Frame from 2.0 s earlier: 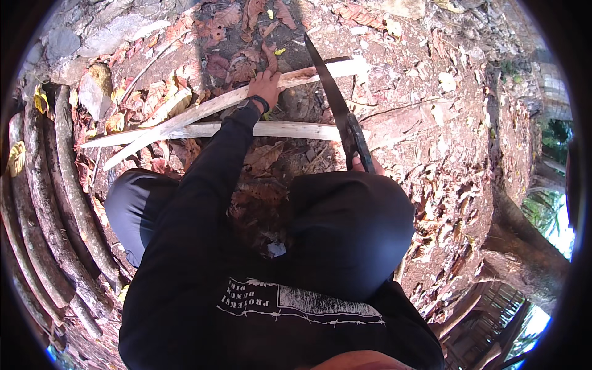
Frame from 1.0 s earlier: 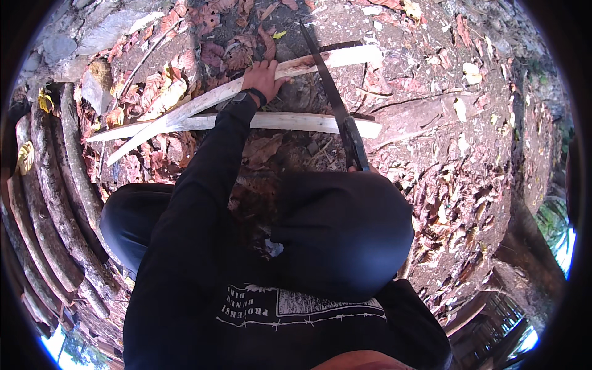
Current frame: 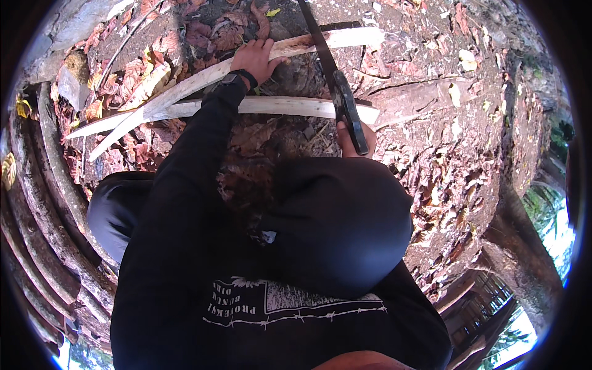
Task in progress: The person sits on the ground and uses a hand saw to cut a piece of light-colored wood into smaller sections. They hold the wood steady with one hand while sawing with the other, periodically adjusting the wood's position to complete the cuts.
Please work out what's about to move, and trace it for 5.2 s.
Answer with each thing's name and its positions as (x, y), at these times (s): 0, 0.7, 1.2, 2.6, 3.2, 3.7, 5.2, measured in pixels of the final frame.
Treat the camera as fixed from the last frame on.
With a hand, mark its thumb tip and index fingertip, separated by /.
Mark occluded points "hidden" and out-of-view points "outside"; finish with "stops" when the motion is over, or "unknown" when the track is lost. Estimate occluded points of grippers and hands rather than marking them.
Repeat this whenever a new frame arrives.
hand saw with black handle: (333, 76) (346, 98) (351, 103) (337, 83) (352, 98) (350, 98) (351, 104)
right hand: (340, 124)/(339, 127) (357, 154)/(357, 155) (360, 156)/(360, 159) (354, 133)/(355, 142) (376, 178)/(375, 174) (365, 148)/(365, 148) (365, 164)/(365, 162)

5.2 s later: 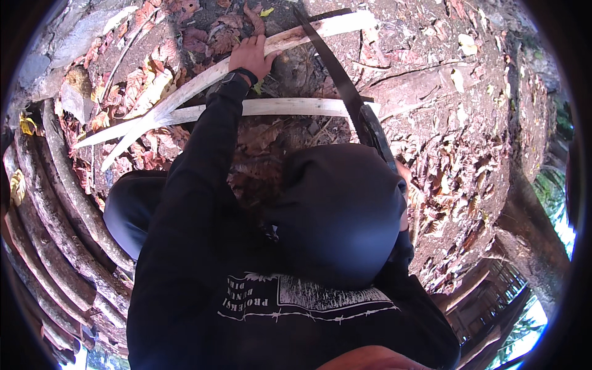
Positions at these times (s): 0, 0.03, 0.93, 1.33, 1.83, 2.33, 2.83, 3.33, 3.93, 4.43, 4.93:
hand saw with black handle: (350, 94) (348, 94) (342, 69) (330, 54) (351, 75) (349, 88) (341, 74) (340, 68) (343, 69) (333, 54) (336, 51)
left hand: (278, 50)/(261, 39) (276, 50)/(260, 39) (276, 48)/(259, 38) (276, 50)/(260, 39) (277, 52)/(261, 40) (276, 52)/(261, 41) (285, 58)/(269, 46) (271, 35)/(260, 46) (268, 35)/(261, 50) stops
right hand: (368, 153)/(369, 151) (369, 152)/(370, 152) (358, 122)/(358, 126) (352, 102)/(353, 107) (375, 126)/(374, 130) (376, 146)/(377, 150) (353, 122)/(353, 128) (355, 119)/(355, 124) (359, 123)/(360, 121) (352, 103)/(353, 107) (360, 100)/(359, 104)

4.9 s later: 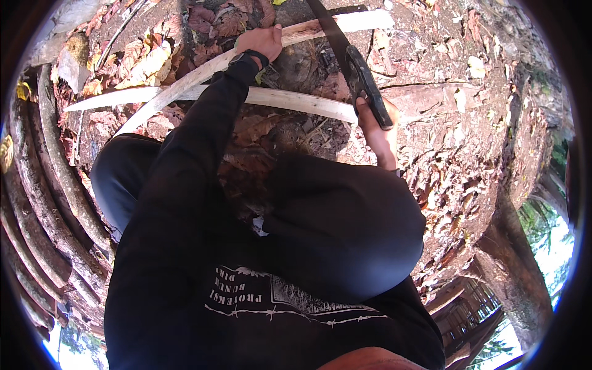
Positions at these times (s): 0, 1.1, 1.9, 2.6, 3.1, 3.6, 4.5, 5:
hand saw with black handle: (347, 54) (347, 54) (362, 97) (350, 78) (352, 85) (350, 89) (345, 91) (344, 86)
pale wooden stake with reddish-brown patch: (224, 61) (227, 61) (224, 63) (222, 64) (232, 68) (230, 67) (216, 73) (219, 73)
left hand: (281, 27)/(270, 42) (281, 24)/(271, 40) (276, 27)/(266, 40) (277, 27)/(268, 41) (277, 32)/(268, 45) (275, 31)/(267, 44) stops
right hand: (363, 108)/(361, 111) (360, 104)/(358, 109) (370, 141)/(369, 144) (360, 126)/(357, 127) (361, 142)/(361, 141) (367, 156)/(369, 155) (353, 148)/(352, 146) (355, 143)/(355, 138)

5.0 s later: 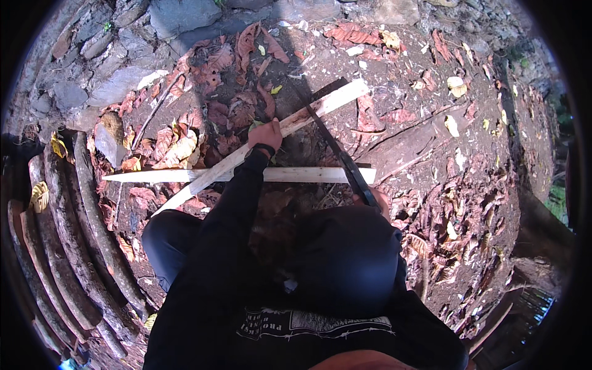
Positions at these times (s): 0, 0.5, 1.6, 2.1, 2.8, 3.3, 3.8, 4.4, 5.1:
hand saw with black handle: (339, 153) (324, 133) (311, 121) (320, 121) (324, 122) (325, 123) (314, 124) (321, 122) (323, 126)
pale wooden stake with reddish-brown patch: (240, 155) (243, 152) (254, 137) (254, 137) (254, 137) (254, 137) (254, 137) (247, 148) (245, 153)
left hand: (278, 118)/(274, 129) (277, 118)/(274, 126) (234, 98)/(221, 83) (167, 199)/(178, 190) (196, 239)/(197, 226) (192, 247)/(193, 232) unknown
right hand: (358, 199)/(358, 195) (339, 171)/(343, 176) (275, 137)/(277, 138) (284, 136)/(286, 136) (341, 166)/(341, 169) (340, 166)/(341, 168) (328, 162)/(332, 164) (342, 167)/(342, 167) (341, 166)/(345, 169)

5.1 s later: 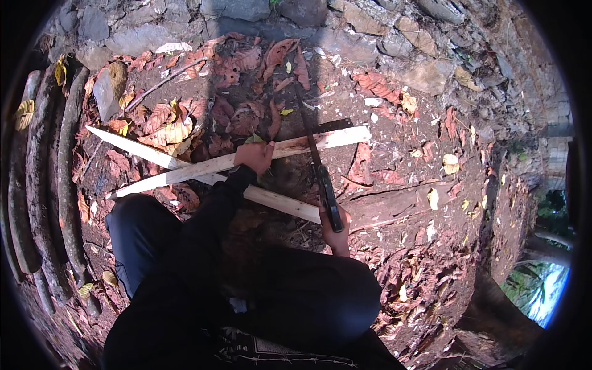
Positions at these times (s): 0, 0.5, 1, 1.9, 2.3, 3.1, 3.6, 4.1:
hand saw with black handle: (318, 165) (327, 197) (323, 199) (318, 168) (324, 201) (319, 165) (325, 189) (328, 199)
right hand: (322, 208)/(325, 211) (331, 258)/(333, 259) (325, 250)/(325, 251) (320, 212)/(323, 214) (330, 262)/(332, 266) (321, 211)/(323, 215) (331, 245)/(332, 248) (334, 253)/(336, 257)

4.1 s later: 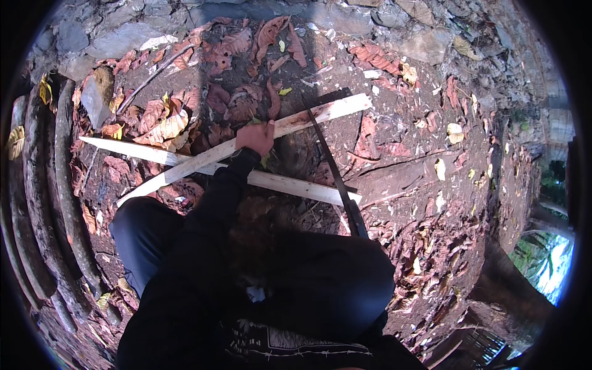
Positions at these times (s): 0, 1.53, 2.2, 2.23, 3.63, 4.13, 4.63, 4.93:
hand saw with black handle: (338, 179) (332, 164) (333, 174) (337, 179) (322, 146) (334, 174) (336, 185) (324, 151)
right hand: (348, 233)/(351, 237) (339, 214)/(342, 215) (346, 234)/(349, 232) (348, 239)/(351, 235) (332, 198)/(334, 207) (342, 227)/(345, 236) (348, 244)/(352, 250) (330, 198)/(332, 204)

